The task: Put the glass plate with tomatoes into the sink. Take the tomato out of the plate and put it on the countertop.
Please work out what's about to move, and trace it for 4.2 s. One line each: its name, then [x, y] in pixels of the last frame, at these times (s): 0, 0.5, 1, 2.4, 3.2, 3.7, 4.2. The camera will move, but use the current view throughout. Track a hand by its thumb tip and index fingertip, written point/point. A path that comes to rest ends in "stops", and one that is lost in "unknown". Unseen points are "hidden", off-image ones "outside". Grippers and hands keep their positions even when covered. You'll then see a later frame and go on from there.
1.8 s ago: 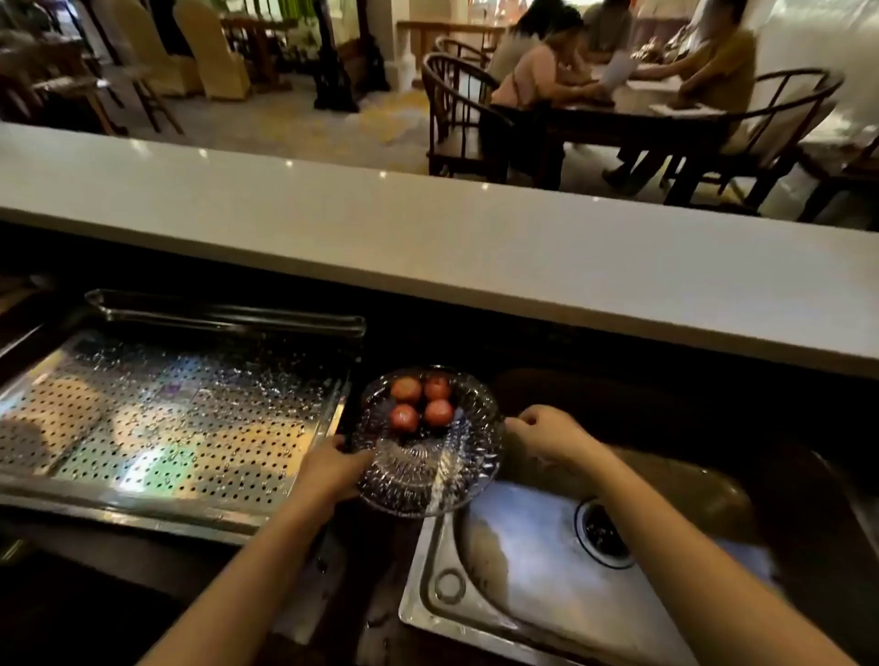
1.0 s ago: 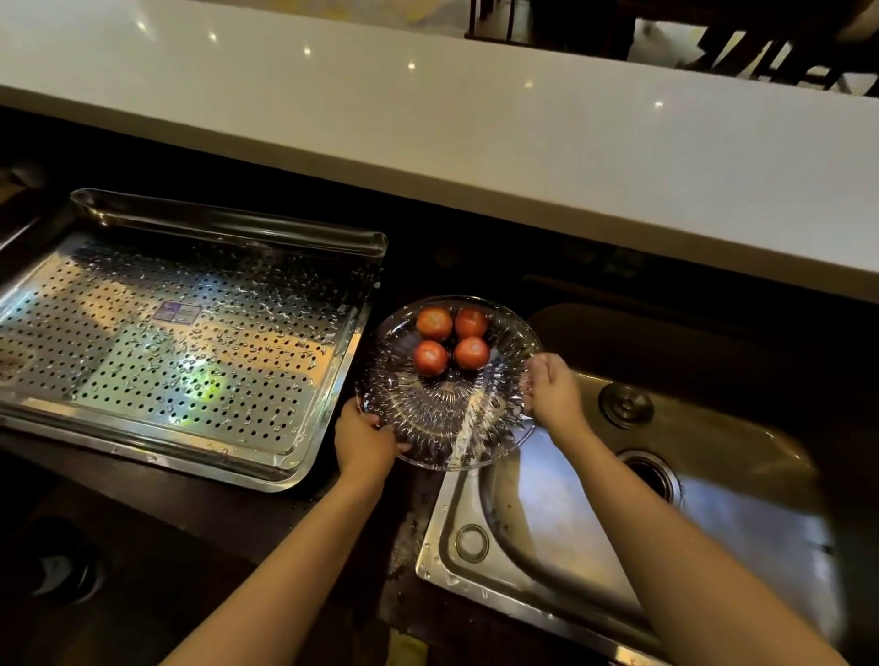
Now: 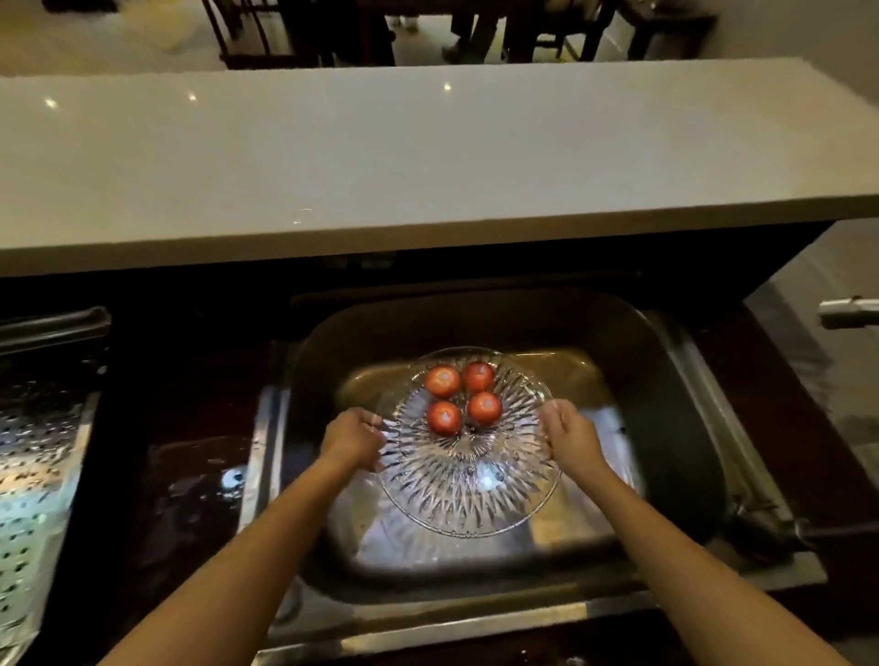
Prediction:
clear patterned glass plate: [467, 442] [521, 458] [525, 457] stops
red tomato: [444, 417] [507, 437] [511, 439] [496, 168] [421, 167] stops
red tomato: [483, 408] [537, 433] [540, 436] [581, 153] [482, 168] [483, 168] [473, 165]
orange-red tomato: [442, 382] [508, 404] stops
red tomato: [478, 376] [538, 402] stops
left hand: [377, 440]/[382, 429] [452, 446]/[456, 442] [469, 445]/[457, 419] [528, 204]/[501, 122] [442, 189]/[418, 144] [443, 186]/[409, 101] [524, 411]/[504, 363]
right hand: [547, 407]/[541, 423] [585, 431]/[593, 441] [586, 432]/[602, 426] [556, 183]/[588, 115] [461, 187]/[481, 157] [469, 186]/[498, 136] [552, 390]/[562, 357]

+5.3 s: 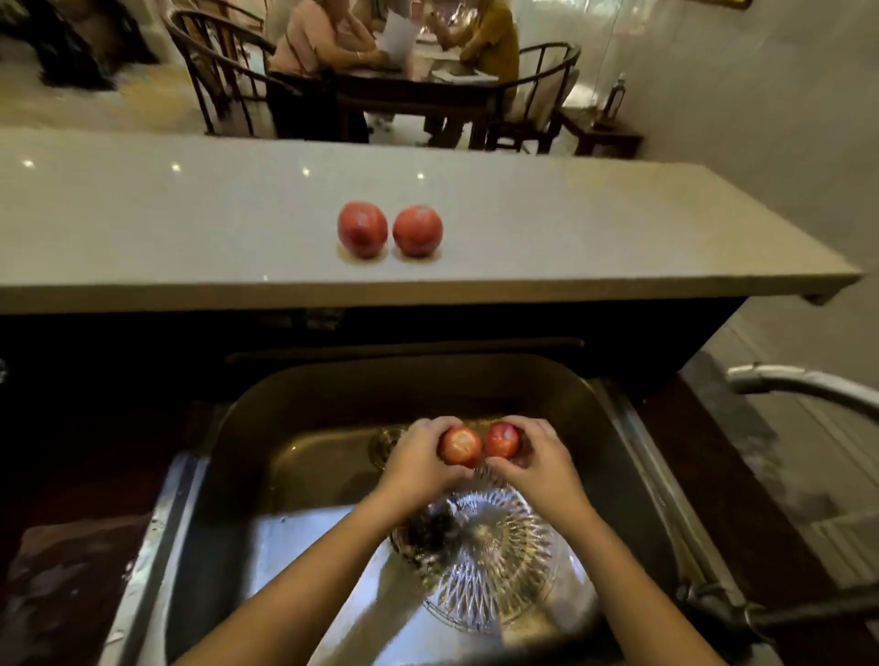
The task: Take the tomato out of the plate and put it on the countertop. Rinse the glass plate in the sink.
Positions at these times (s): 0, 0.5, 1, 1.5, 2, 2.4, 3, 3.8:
clear patterned glass plate: [478, 549] [478, 549] [478, 549] [478, 549] [478, 549] [476, 540] [482, 514] [547, 489]
orange-red tomato: [460, 446] [514, 244] [501, 238] [504, 239] [495, 241] stops
red tomato: [503, 439] [579, 237] [544, 241] stops
metal faucet handle: [703, 597] [703, 597] [703, 597] [703, 597] [703, 597] [703, 597] [703, 597] [732, 604]
left hand: [472, 473]/[462, 422] [536, 264]/[506, 222] [513, 249]/[479, 235] [518, 250]/[491, 211] [430, 516]/[412, 490] [408, 529]/[389, 511] [413, 483]/[411, 462] [449, 442]/[453, 421]
right hand: [491, 465]/[501, 423] [548, 258]/[570, 208] [520, 258]/[542, 227] [526, 260]/[554, 223] [528, 487]/[554, 456] [530, 553]/[553, 531] [555, 522]/[557, 487] [705, 532]/[676, 536]

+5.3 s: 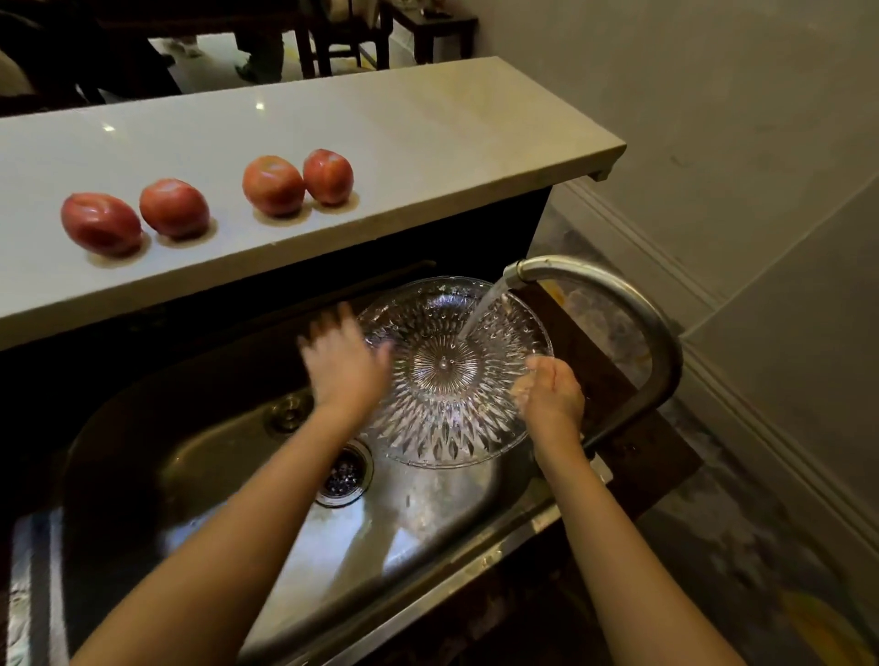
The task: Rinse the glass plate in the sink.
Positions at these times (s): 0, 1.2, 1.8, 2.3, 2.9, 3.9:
clear patterned glass plate: [446, 371] [421, 394] [428, 387] [434, 383] [432, 361] [413, 363]
metal faucet handle: hidden [569, 457] [544, 461] stops
left hand: [388, 338]/[339, 306] [336, 379]/[341, 381] [370, 372]/[328, 338] [480, 327]/[478, 288] [471, 314]/[463, 277] [495, 328]/[490, 289]
right hand: [543, 358]/[524, 358] [551, 428]/[535, 428] [525, 375]/[506, 380] [534, 360]/[504, 370] [542, 341]/[511, 351] [523, 345]/[494, 357]

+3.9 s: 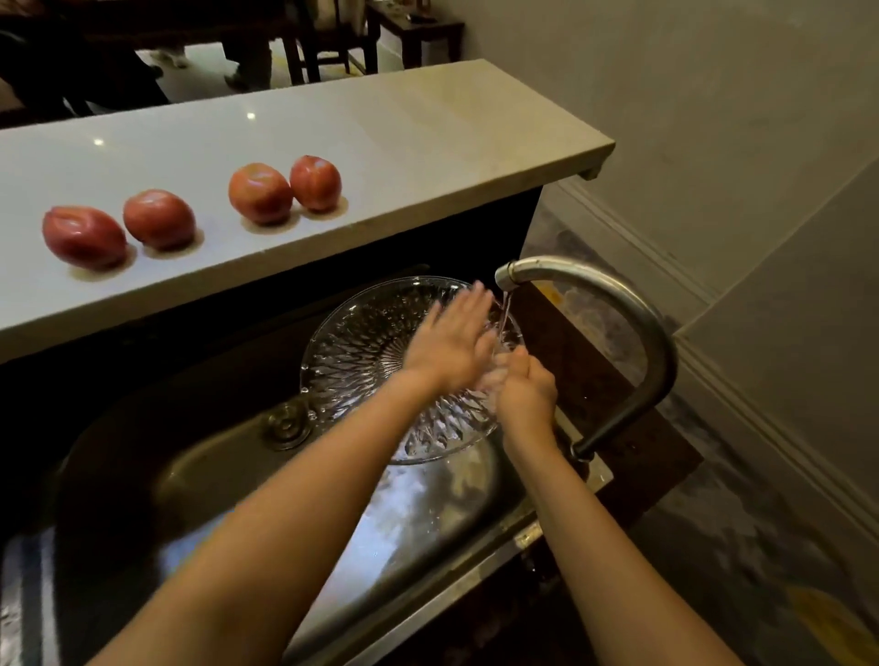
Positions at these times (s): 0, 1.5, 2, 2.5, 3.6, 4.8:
clear patterned glass plate: [409, 368] [416, 384] [430, 384] [444, 380] stops
left hand: [492, 330]/[485, 291] [360, 408]/[377, 393] [350, 346]/[341, 338] [516, 284]/[519, 287] [518, 325]/[517, 294] [411, 361]/[396, 329]
right hand: [520, 347]/[491, 360] [485, 321]/[480, 346] [515, 329]/[504, 356] [545, 325]/[510, 344] [552, 320]/[518, 338] [539, 310]/[514, 336]

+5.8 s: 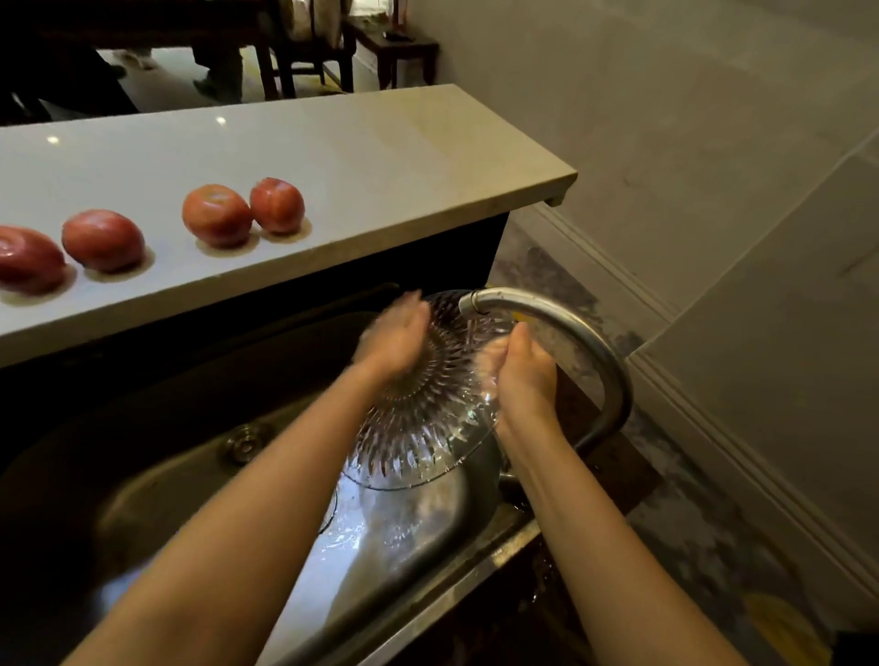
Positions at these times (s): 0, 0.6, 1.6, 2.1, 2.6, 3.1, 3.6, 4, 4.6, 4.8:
clear patterned glass plate: [423, 387] [389, 375] [404, 387] [407, 379] [394, 398] [345, 407] [354, 414] [305, 429] [9, 552] outside
metal faucet handle: [510, 480] [510, 480] hidden hidden hidden [533, 458] [531, 452] hidden hidden hidden
left hand: [423, 303]/[418, 290] [328, 386]/[344, 368] [427, 316]/[420, 276] [451, 326]/[444, 286] [301, 381]/[321, 397] [260, 378]/[275, 399] [295, 380]/[303, 394] [213, 406]/[230, 418] outside outside
right hand: [520, 322]/[488, 348] [464, 317]/[457, 341] [514, 343]/[485, 368] [519, 355]/[486, 373] [503, 369]/[482, 394] [514, 440]/[504, 431] [511, 452]/[497, 435] [394, 388]/[420, 378] [119, 447]/[133, 463] [28, 490]/[38, 510]

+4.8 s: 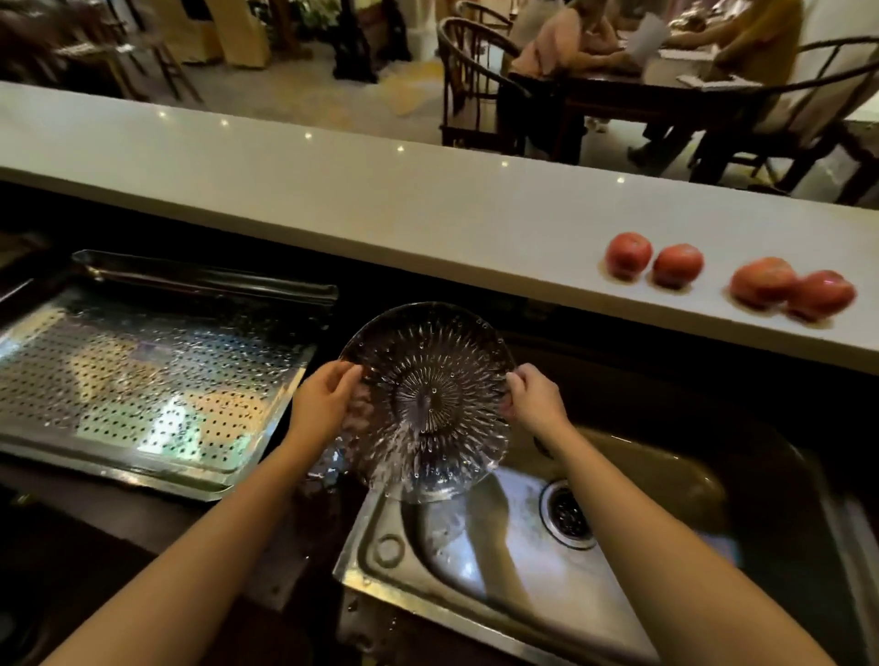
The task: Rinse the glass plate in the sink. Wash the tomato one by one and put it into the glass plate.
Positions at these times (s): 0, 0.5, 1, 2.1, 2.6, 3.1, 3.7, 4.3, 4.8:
clear patterned glass plate: [426, 401] [411, 422] [408, 421] [405, 406] stops
red tomato: [628, 255] [628, 255] [628, 255] [632, 258] [715, 370] [867, 514] outside outside outside
left hand: [359, 371]/[360, 373] [343, 408]/[313, 370] [388, 402]/[369, 354] [650, 279]/[633, 231] [738, 399]/[742, 349] outside outside outside outside
right hand: [510, 374]/[505, 387] [475, 380]/[469, 387] [479, 382]/[477, 392] [638, 361]/[700, 302] [745, 443]/[777, 391] outside outside outside outside

